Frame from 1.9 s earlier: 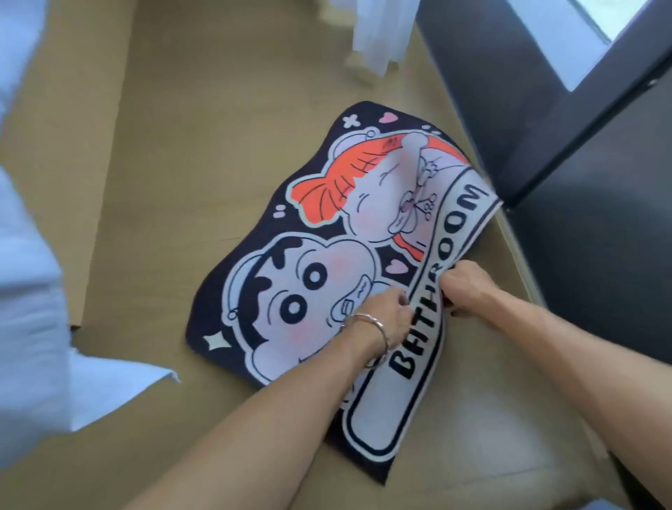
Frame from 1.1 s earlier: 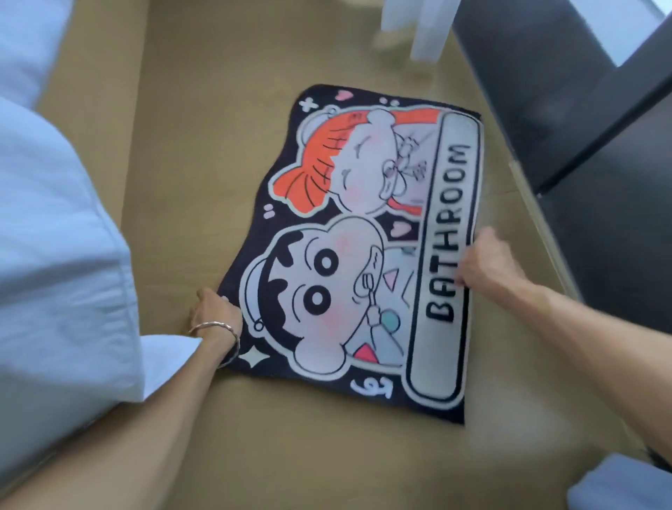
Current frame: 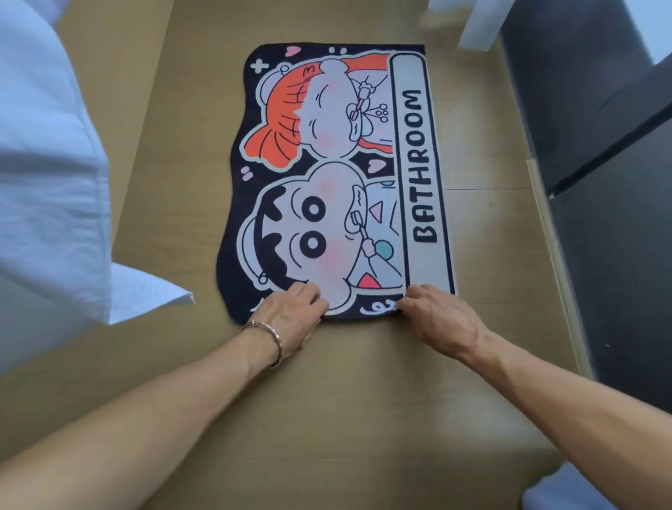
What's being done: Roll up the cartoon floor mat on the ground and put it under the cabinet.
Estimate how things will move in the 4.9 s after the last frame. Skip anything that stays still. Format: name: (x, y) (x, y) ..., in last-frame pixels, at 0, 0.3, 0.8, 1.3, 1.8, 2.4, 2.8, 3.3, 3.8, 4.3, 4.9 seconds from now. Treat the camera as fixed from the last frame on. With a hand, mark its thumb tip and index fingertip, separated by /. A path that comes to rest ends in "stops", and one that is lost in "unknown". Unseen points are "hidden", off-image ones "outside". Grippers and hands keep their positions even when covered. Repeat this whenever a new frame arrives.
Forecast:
cartoon bathroom floor mat: (336, 177) (364, 190) (360, 190) (361, 186) (362, 190) (362, 189) (362, 187) (359, 198) (356, 195) (356, 193) (355, 189)
left hand: (310, 320)/(314, 314) (307, 318)/(322, 320) (299, 329)/(318, 319) (296, 338)/(322, 307) (315, 307)/(321, 309) (284, 332)/(314, 301) (282, 310)/(319, 289) (319, 321)/(308, 311) (296, 313)/(312, 303) (313, 300)/(316, 295) (307, 320)/(331, 286)
right hand: (410, 304)/(399, 307) (408, 329)/(403, 324) (413, 350)/(414, 341) (425, 331)/(405, 322) (416, 317)/(412, 318) (405, 316)/(407, 316) (422, 318)/(404, 306) (419, 319)/(415, 315) (420, 341)/(423, 332) (422, 319)/(422, 316) (403, 288)/(416, 287)

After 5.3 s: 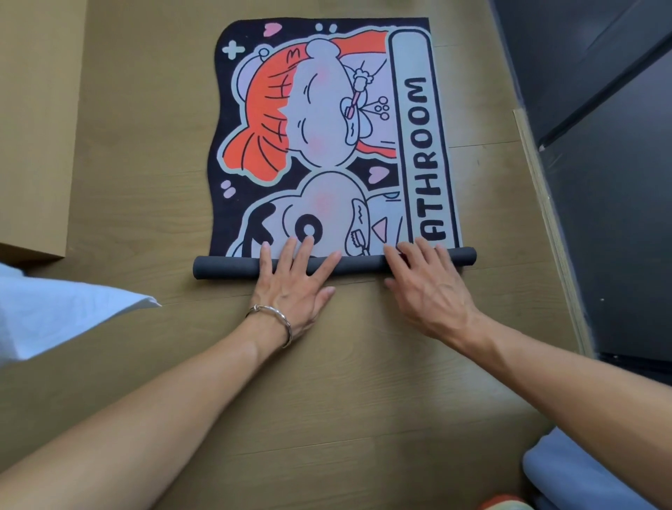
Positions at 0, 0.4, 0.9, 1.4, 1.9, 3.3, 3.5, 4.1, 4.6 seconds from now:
cartoon bathroom floor mat: (332, 151) (333, 145) (333, 133) (333, 122) (333, 115) (336, 245) (329, 249) (337, 254) (335, 248)
left hand: (334, 281)/(339, 241) (335, 269)/(335, 223) (335, 248)/(337, 207) (309, 251)/(321, 209) (308, 207)/(329, 171) (289, 360)/(289, 317) (289, 371)/(285, 325) (303, 362)/(313, 332) (297, 354)/(312, 319)
right hand: (389, 277)/(391, 248) (356, 274)/(369, 226) (355, 271)/(361, 222) (348, 228)/(355, 183) (382, 208)/(363, 173) (389, 351)/(366, 317) (387, 351)/(363, 316) (387, 361)/(367, 321) (369, 388)/(356, 325)

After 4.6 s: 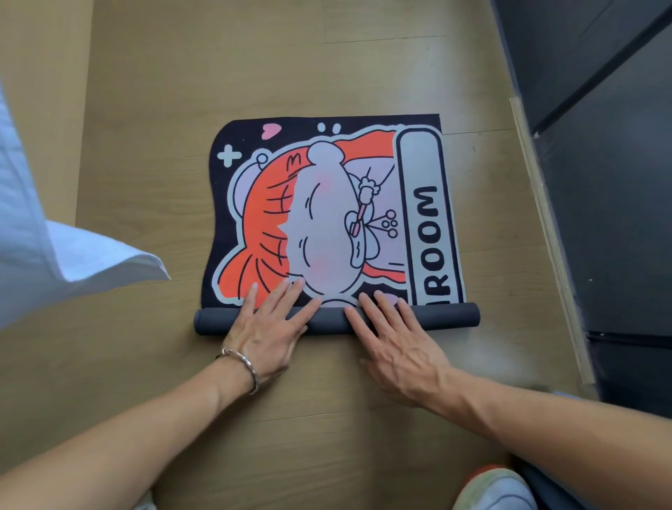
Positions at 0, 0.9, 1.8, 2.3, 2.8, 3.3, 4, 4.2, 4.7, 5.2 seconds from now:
cartoon bathroom floor mat: (334, 229) (333, 201) (333, 175) (336, 167) (336, 187) (331, 272) (332, 250) (333, 239) (334, 234) (345, 256)
left hand: (297, 330)/(311, 297) (349, 275)/(346, 228) (351, 225)/(341, 180) (320, 229)/(340, 192) (314, 235)/(347, 203) (314, 368)/(332, 297) (350, 276)/(340, 234) (322, 284)/(330, 248) (342, 231)/(340, 219) (353, 260)/(353, 233)
right hand: (365, 363)/(354, 303) (348, 301)/(354, 243) (345, 258)/(355, 199) (351, 225)/(355, 173) (366, 226)/(355, 207) (360, 308)/(355, 287) (353, 310)/(365, 251) (346, 267)/(360, 213) (347, 249)/(357, 202) (344, 274)/(358, 276)

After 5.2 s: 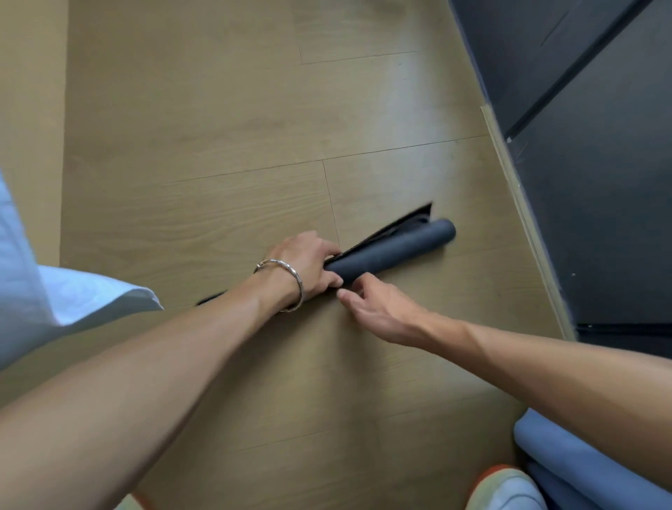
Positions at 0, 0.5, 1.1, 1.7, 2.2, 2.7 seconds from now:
cartoon bathroom floor mat: (336, 269) (390, 181) (453, 161) (537, 197) (524, 201) (525, 202)
left hand: (344, 273)/(342, 246) (387, 85)/(388, 133) (451, 78)/(437, 121) (481, 179)/(459, 206) (467, 198)/(456, 212) (392, 201)/(379, 191)
right hand: (336, 288)/(350, 288) (385, 108)/(359, 140) (443, 101)/(435, 113) (518, 175)/(535, 136) (515, 203)/(520, 169) (493, 204)/(499, 174)

